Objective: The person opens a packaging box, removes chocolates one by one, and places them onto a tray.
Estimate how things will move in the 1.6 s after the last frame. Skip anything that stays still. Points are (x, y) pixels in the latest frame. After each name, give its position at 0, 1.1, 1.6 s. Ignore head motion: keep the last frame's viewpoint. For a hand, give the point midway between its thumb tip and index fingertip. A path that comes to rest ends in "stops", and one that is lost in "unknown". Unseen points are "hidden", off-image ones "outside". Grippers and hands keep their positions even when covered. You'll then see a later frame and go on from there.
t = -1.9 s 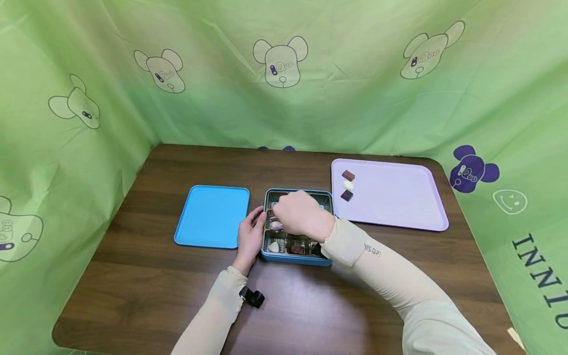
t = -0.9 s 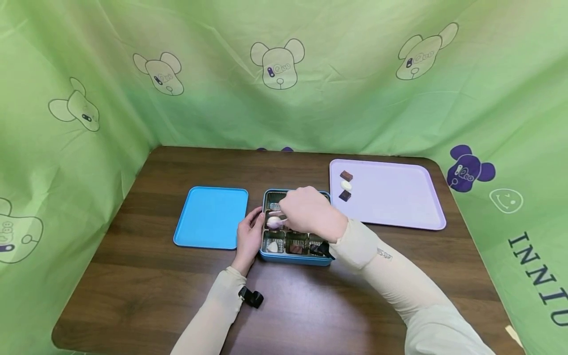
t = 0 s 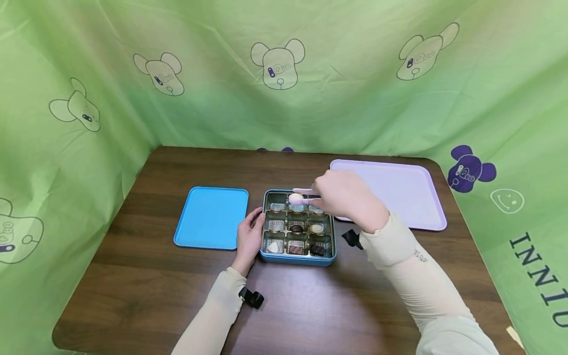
pink tongs: (305, 197) (354, 172) (367, 169)
round white chocolate: (296, 198) (343, 174) (358, 169)
right hand: (331, 204) (377, 179) (389, 175)

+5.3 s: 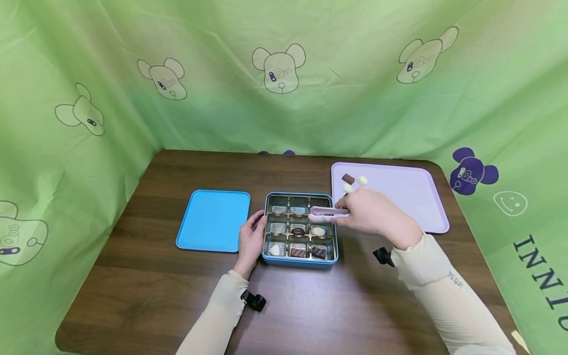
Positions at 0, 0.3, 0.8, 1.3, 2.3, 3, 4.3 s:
pink tongs: (327, 214) (329, 224) (326, 224) (311, 225) (297, 228) (297, 230) (313, 209)
dark oval chocolate: (298, 232) (298, 232) (298, 232) (298, 232) (296, 229) (296, 229) (306, 208)
right hand: (350, 217) (353, 226) (350, 226) (338, 227) (322, 225) (320, 225) (341, 215)

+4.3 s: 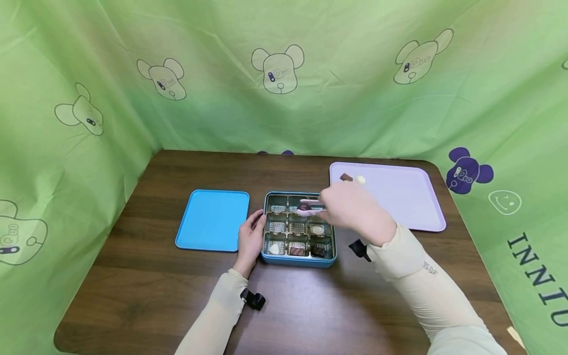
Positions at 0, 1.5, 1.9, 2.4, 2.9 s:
pink tongs: (311, 208) (376, 187) (371, 187) (369, 188) (369, 192)
dark oval chocolate: (304, 207) (368, 186) (364, 187) stops
right hand: (339, 213) (398, 194) (395, 193) stops

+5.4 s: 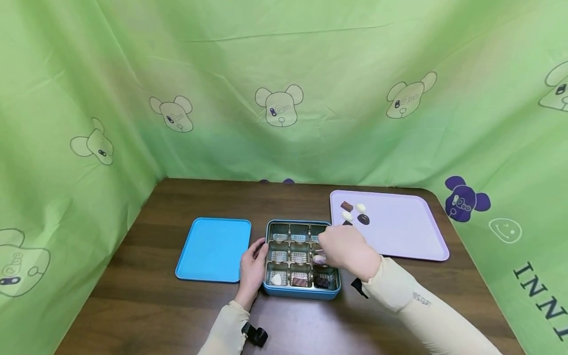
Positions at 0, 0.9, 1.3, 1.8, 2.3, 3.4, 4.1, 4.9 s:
pink tongs: (319, 255) (322, 256) (327, 250) (338, 237) (356, 220) (376, 230) stops
white oval chocolate: (319, 258) (318, 257) (318, 251) (326, 236) (343, 219) (367, 230) stops
right hand: (338, 256) (342, 257) (349, 253) (361, 242) (376, 225) (391, 235) (394, 235) (398, 235)

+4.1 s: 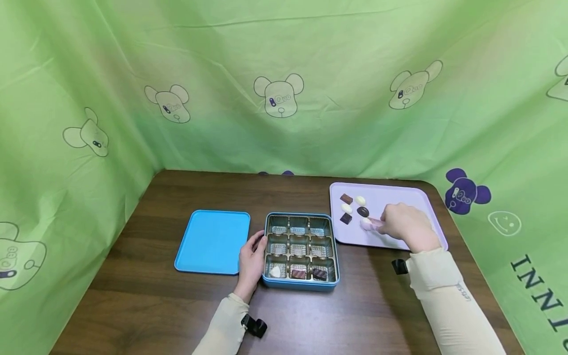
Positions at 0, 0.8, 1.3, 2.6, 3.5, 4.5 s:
pink tongs: (375, 224) (375, 222) (373, 209) (292, 259) (283, 266) (271, 269)
right hand: (394, 229) (398, 229) (393, 213) (311, 263) (310, 271) (291, 264)

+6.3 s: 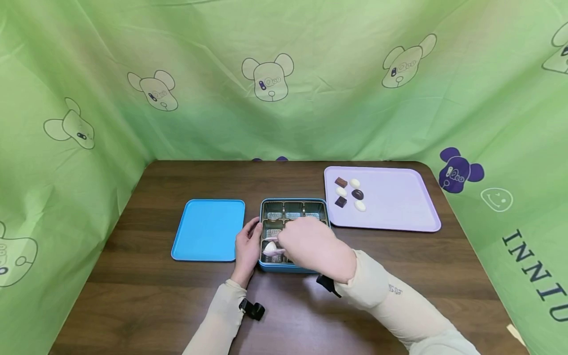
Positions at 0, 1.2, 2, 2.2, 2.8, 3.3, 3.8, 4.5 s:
pink tongs: (276, 248) (351, 205) (349, 212) (349, 212) (341, 201) (311, 239) (302, 252) (291, 256)
white heart-shaped chocolate: (269, 248) (341, 206) (341, 213) stops
right hand: (305, 248) (370, 210) (370, 216) (370, 216) (363, 208) (334, 241) (331, 255) (320, 255)

